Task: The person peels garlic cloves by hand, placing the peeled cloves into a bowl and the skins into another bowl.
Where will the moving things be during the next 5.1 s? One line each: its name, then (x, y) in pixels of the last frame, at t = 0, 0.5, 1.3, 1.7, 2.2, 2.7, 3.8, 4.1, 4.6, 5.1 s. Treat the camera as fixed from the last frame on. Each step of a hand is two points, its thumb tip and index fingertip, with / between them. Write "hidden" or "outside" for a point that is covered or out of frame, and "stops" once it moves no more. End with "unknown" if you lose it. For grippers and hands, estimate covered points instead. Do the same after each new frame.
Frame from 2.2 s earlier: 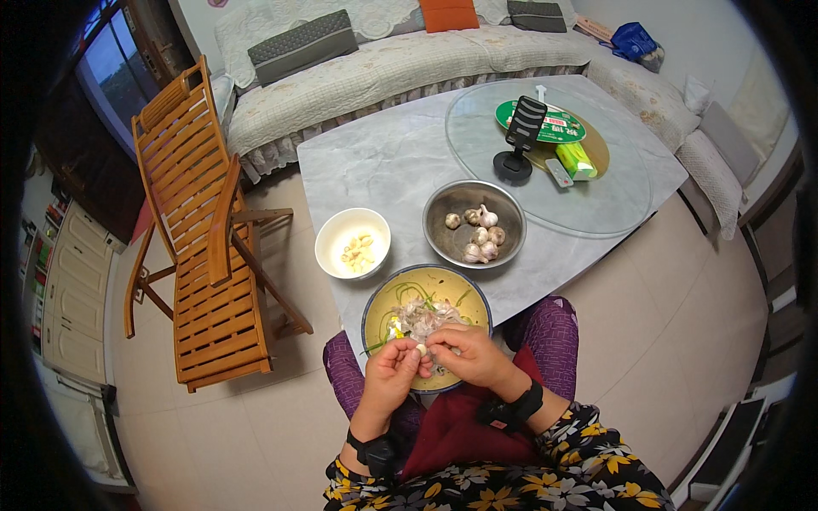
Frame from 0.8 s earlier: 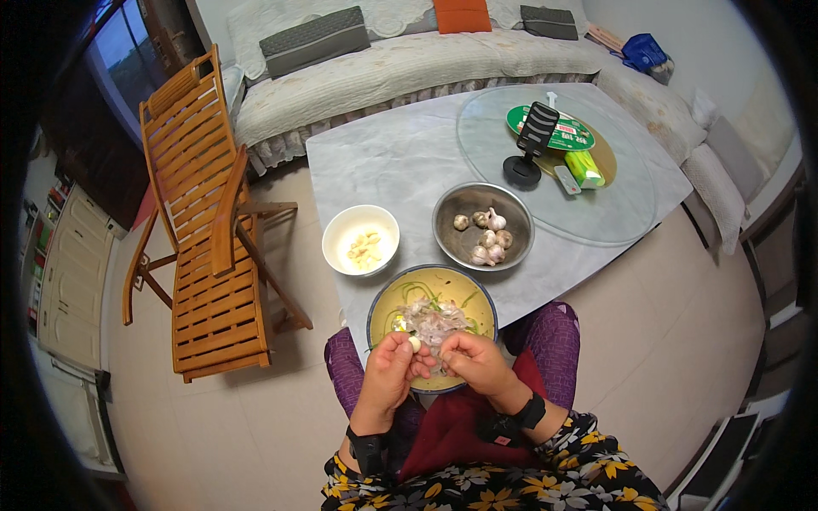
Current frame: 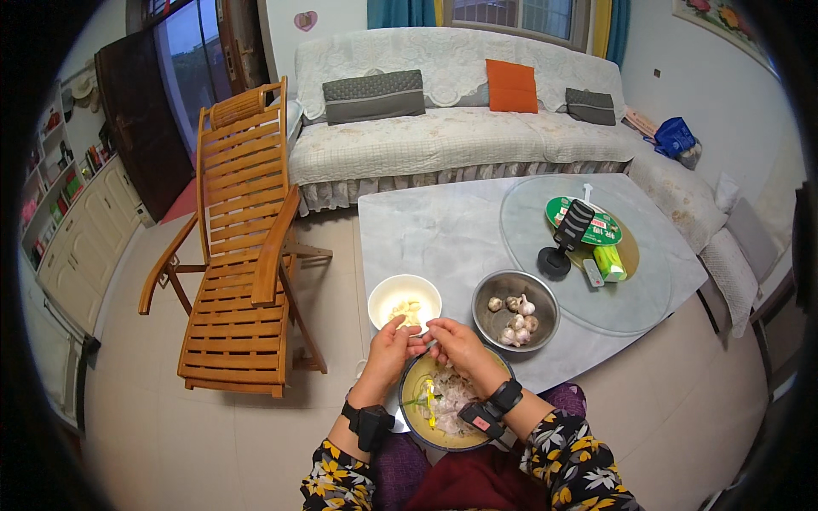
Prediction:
garlic clove: hidden (467, 391) (465, 399) (454, 393) (454, 383) (463, 391) (455, 400) (454, 398) stops
left hand: (408, 327)/(414, 323) (467, 399)/(468, 390) (467, 403)/(465, 389) (459, 398)/(465, 387) (444, 385)/(454, 382) (455, 396)/(458, 383) (449, 395)/(457, 397) (448, 394)/(456, 395) (438, 382)/(450, 394) (448, 397)/(452, 393)
right hand: (432, 332)/(424, 330) (483, 356)/(462, 370) (470, 396)/(456, 389) (460, 392)/(450, 391) (458, 399)/(456, 389) (464, 400)/(457, 395) (457, 409)/(456, 415) (458, 408)/(455, 412) (463, 394)/(449, 402) (471, 401)/(460, 406)

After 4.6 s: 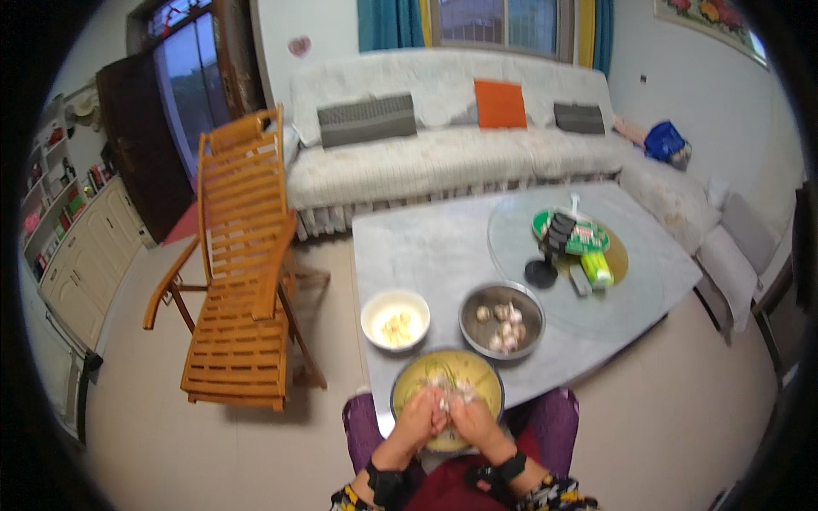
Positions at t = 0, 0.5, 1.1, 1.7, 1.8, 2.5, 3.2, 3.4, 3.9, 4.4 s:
left hand: (429, 390)/(442, 401) (439, 403)/(443, 400) (448, 417)/(445, 389) (448, 423)/(444, 413) (446, 422)/(444, 417) (444, 407)/(444, 399) (447, 407)/(451, 411) (449, 410)/(453, 413) (443, 411)/(448, 421) (449, 410)/(458, 415)
right hand: (454, 400)/(441, 409) (460, 406)/(451, 412) (452, 413)/(450, 400) (455, 418)/(455, 413) (451, 418)/(454, 414) (462, 401)/(460, 398) (464, 402)/(460, 399) (459, 407)/(457, 407) (454, 410)/(453, 409) (452, 412)/(450, 410)

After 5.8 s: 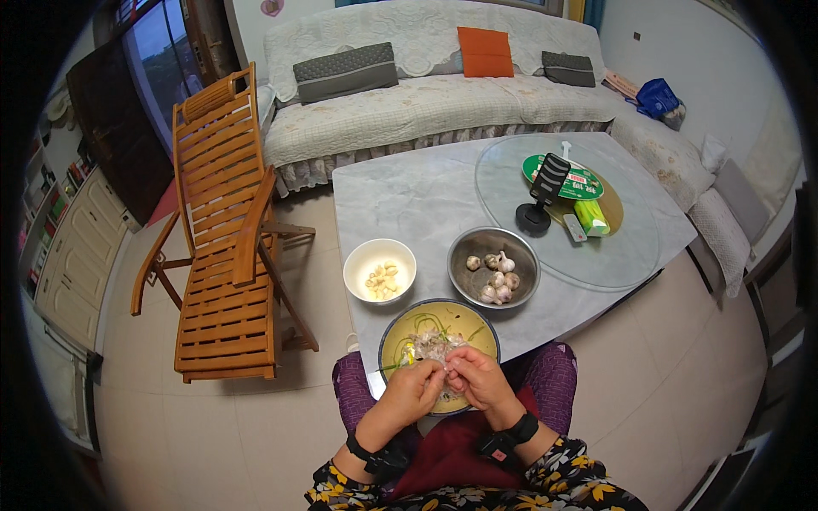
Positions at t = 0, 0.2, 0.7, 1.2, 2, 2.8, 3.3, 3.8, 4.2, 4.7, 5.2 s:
right hand: (455, 361)/(448, 360) (449, 366)/(444, 363) (452, 364)/(447, 360) (445, 374)/(444, 369) (447, 375)/(441, 379) (443, 370)/(433, 377) (444, 372)/(437, 378) (444, 367)/(437, 376) (437, 370)/(432, 376) (451, 363)/(448, 365) (449, 364)/(447, 368)

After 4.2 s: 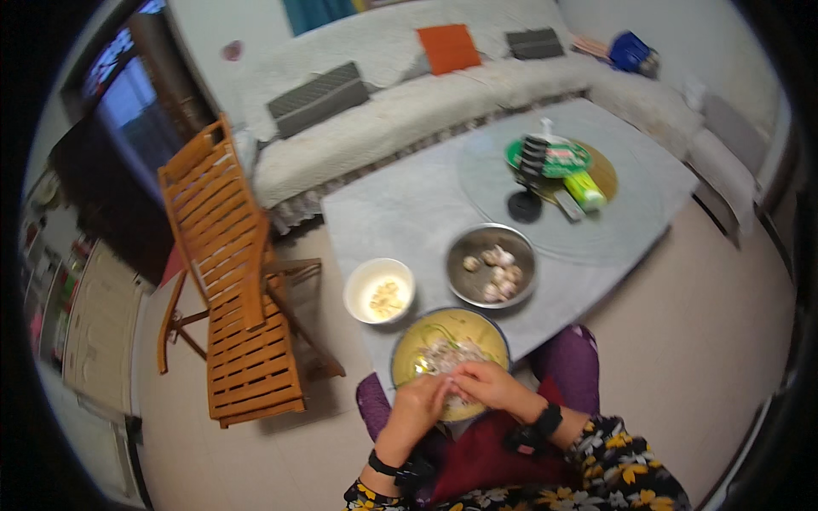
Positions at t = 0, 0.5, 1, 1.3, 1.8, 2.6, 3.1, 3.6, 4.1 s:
garlic clove: (450, 379) (464, 368) (457, 371) (448, 370) (452, 371) (457, 376) stops
right hand: (455, 380)/(452, 386) (469, 370)/(466, 372) (466, 371)/(464, 376) (469, 369)/(467, 374) (461, 376)/(456, 370) (464, 378)/(463, 376) (464, 377)/(459, 372) (464, 376)/(461, 374) (465, 378)/(464, 377)

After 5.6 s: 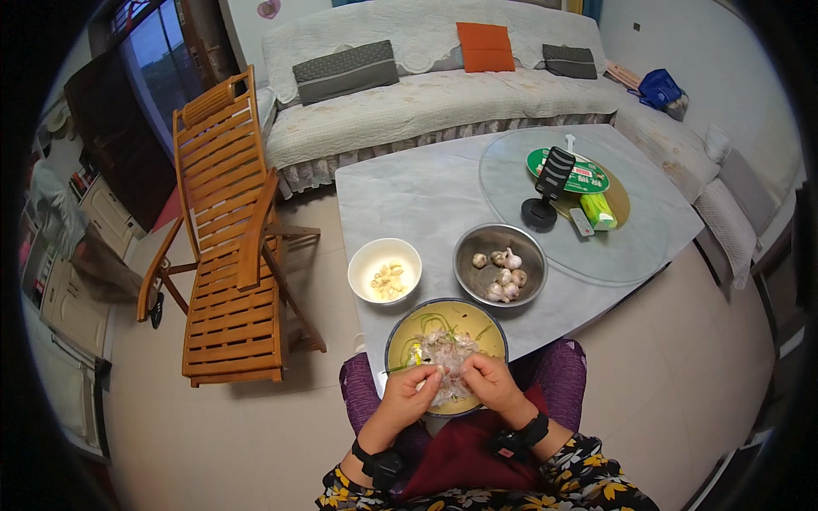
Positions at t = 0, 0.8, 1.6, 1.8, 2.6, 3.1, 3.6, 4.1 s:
garlic clove: (440, 369) (446, 371) (445, 373) (447, 374) (460, 361) (456, 362) (451, 368) (447, 372)
right hand: (462, 371)/(461, 373) (455, 378)/(450, 367) (456, 381)/(449, 371) (456, 380)/(450, 370) (465, 363)/(455, 358) (463, 363)/(453, 357) (455, 374)/(450, 363) (457, 378)/(450, 368)

